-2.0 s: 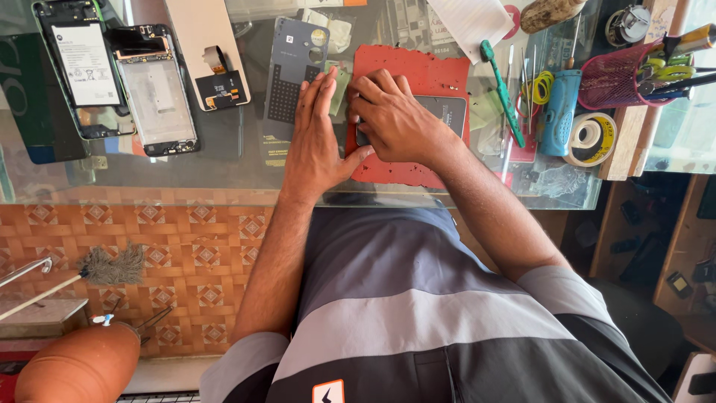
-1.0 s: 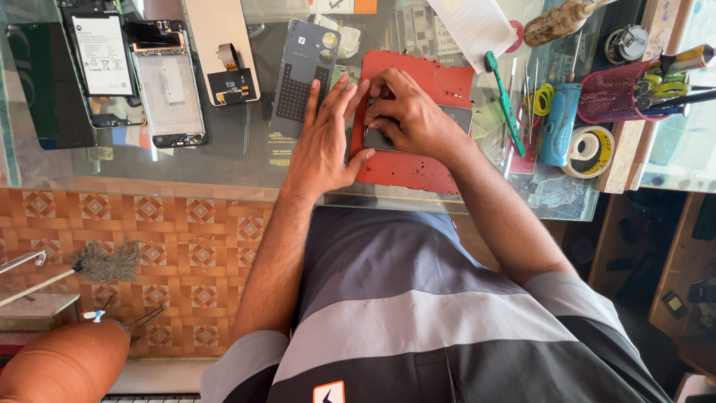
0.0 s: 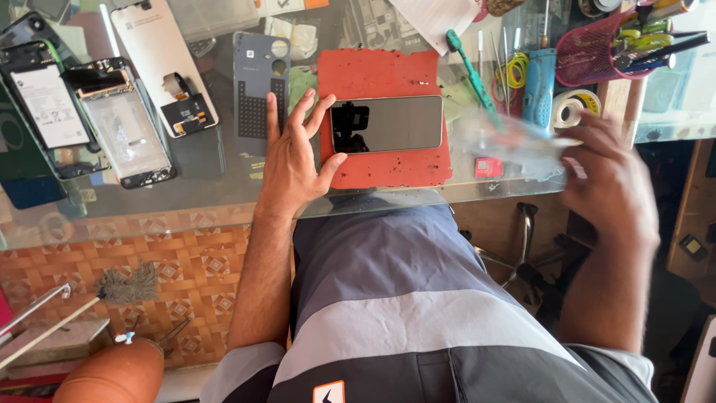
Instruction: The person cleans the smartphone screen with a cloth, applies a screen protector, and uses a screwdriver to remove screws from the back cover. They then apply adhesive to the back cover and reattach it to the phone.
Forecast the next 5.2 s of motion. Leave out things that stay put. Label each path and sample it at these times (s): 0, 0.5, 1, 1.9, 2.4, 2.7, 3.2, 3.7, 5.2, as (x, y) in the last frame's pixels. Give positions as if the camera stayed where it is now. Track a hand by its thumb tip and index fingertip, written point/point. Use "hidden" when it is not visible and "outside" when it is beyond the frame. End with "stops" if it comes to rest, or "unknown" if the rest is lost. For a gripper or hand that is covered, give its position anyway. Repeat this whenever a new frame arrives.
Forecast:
clear plastic film: (512, 140) (462, 60) (437, 22) outside hidden hidden hidden hidden hidden
white paper sleeve: (433, 16) (433, 16) (433, 16) outside outside (342, 60) (393, 113) outside outside
black and yellow 6D backing sheet: hidden hidden hidden hidden hidden outside outside (431, 130) (364, 132)
clear glass screen protector: hidden hidden hidden hidden hidden hidden outside (431, 130) (364, 132)
left hand: (347, 151)/(313, 100) (351, 159)/(315, 102) (335, 155)/(313, 111) (310, 144)/(303, 120) (320, 117)/(308, 73) (316, 53)/(319, 38) (382, 90)/(380, 69) (316, 18)/outside (324, 158)/(326, 134)
right hand: (564, 165)/(557, 156) (532, 36)/(544, 19) unknown

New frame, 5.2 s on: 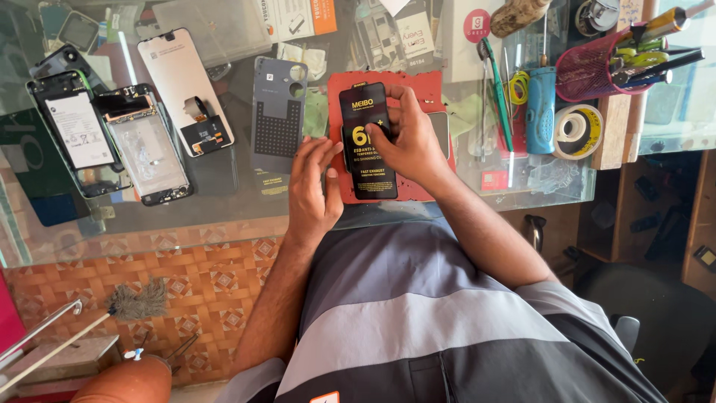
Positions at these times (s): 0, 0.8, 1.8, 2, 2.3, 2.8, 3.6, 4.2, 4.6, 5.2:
black and yellow 6D backing sheet: (368, 141) (484, 130) (398, 137) (483, 129) (442, 176) (394, 196) (396, 8) (361, 11) stops
clear glass screen protector: (368, 141) (484, 130) (399, 137) (483, 129) (442, 176) (393, 196) (543, 44) (481, 64) (448, 82) (395, 143)
left hand: (330, 167)/(332, 144) (328, 165)/(328, 143) (328, 167)/(332, 145) (328, 165)/(331, 144) (354, 186)/(356, 165) (341, 185)/(346, 189) (327, 12)/(332, 23) (347, 179)/(327, 123) (341, 176)/(314, 125) (364, 194)/(313, 110)
right hand: (373, 127)/(385, 92) (480, 113)/(503, 80) (405, 124)/(418, 91) (479, 115)/(500, 79) (445, 166)/(449, 149) (420, 229)/(421, 168) (509, 93)/(547, 2) (458, 133)/(485, 69) (442, 144)/(467, 78) (429, 169)/(433, 104)

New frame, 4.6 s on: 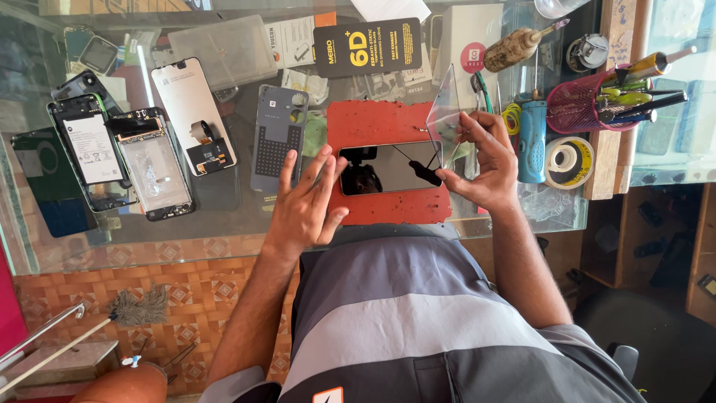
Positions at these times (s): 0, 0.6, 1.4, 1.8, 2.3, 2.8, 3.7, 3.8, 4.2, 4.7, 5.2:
clear glass screen protector: (444, 115) (393, 169) stops
left hand: (339, 199)/(316, 151) (361, 218)/(315, 138) (352, 200)/(318, 133) (352, 199)/(314, 132) (353, 197)/(312, 129) (353, 195)/(311, 129) (357, 194)/(320, 128) (358, 194)/(321, 128) (355, 202)/(315, 131) (357, 195)/(319, 131) (357, 195)/(319, 129)
right hand: (437, 172)/(463, 112) (425, 195)/(429, 135) (421, 194)/(425, 130) (422, 195)/(425, 133) stops

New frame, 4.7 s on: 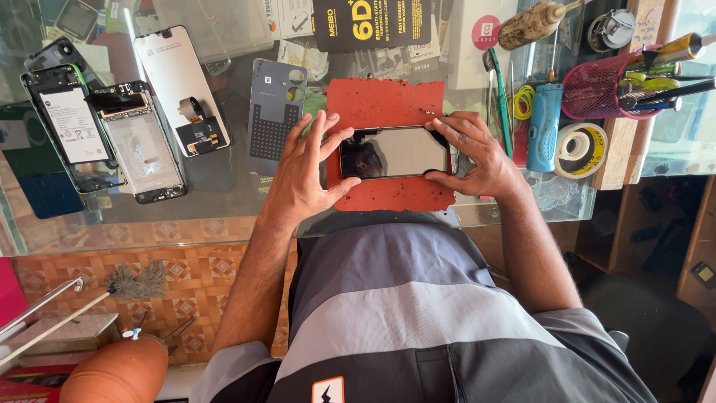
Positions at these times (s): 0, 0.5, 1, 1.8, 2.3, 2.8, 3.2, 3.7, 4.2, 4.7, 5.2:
left hand: (361, 179)/(322, 110) (361, 178)/(322, 108) (361, 178)/(323, 106) (363, 178)/(331, 103) (370, 177)/(344, 101) (352, 163)/(322, 103) (349, 145)/(321, 98) (347, 128)/(320, 92) (355, 131)/(339, 107) (389, 183)/(379, 119) (389, 185)/(384, 118)
right hand: (429, 177)/(434, 118) (430, 177)/(433, 119) (430, 177)/(433, 118) (432, 177)/(438, 118) (432, 176)/(438, 119) (433, 176)/(440, 119) (434, 177)/(439, 120) (434, 177)/(440, 120) (434, 177)/(441, 119) (442, 174)/(455, 111) (488, 136)/(482, 130)

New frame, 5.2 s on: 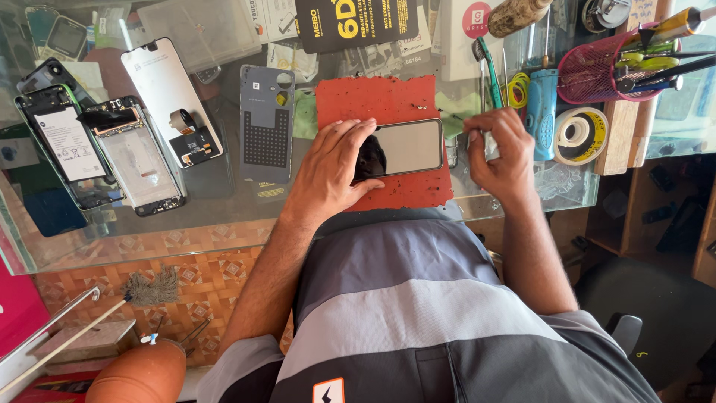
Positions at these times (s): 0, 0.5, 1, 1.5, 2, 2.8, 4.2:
left hand: (382, 187)/(370, 120) (384, 182)/(361, 125) (335, 170)/(314, 140) (364, 188)/(331, 130) (366, 187)/(330, 131) (344, 179)/(324, 140) (335, 151)/(312, 127)
right hand: (479, 130)/(472, 125) (458, 169)/(451, 162) (412, 186)/(406, 172) (407, 182)/(396, 153) (413, 187)/(405, 157) (407, 193)/(395, 159) (409, 160)/(399, 126)

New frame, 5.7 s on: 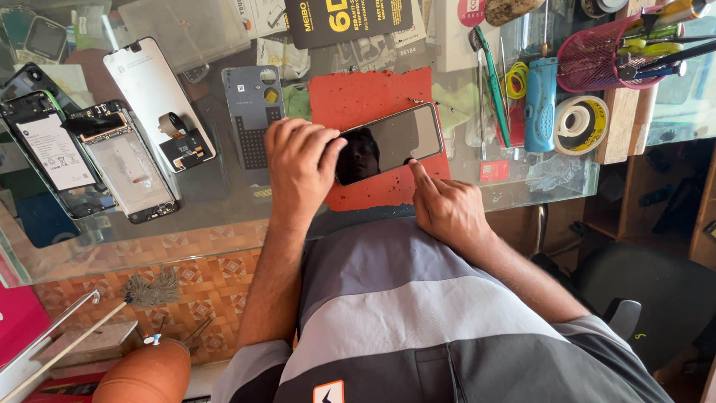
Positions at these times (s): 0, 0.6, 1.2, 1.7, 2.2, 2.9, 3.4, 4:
left hand: (350, 144)/(335, 132) (388, 175)/(381, 138) (388, 173)/(382, 136) (400, 168)/(397, 131) (400, 168)/(398, 130) (403, 167)/(377, 111) stops
right hand: (422, 188)/(413, 158) (421, 178)/(415, 149) (420, 187)/(415, 154) (432, 178)/(425, 150) (445, 175)/(439, 145) (445, 170)/(439, 142) (444, 163)/(436, 136) (440, 160)/(433, 131)

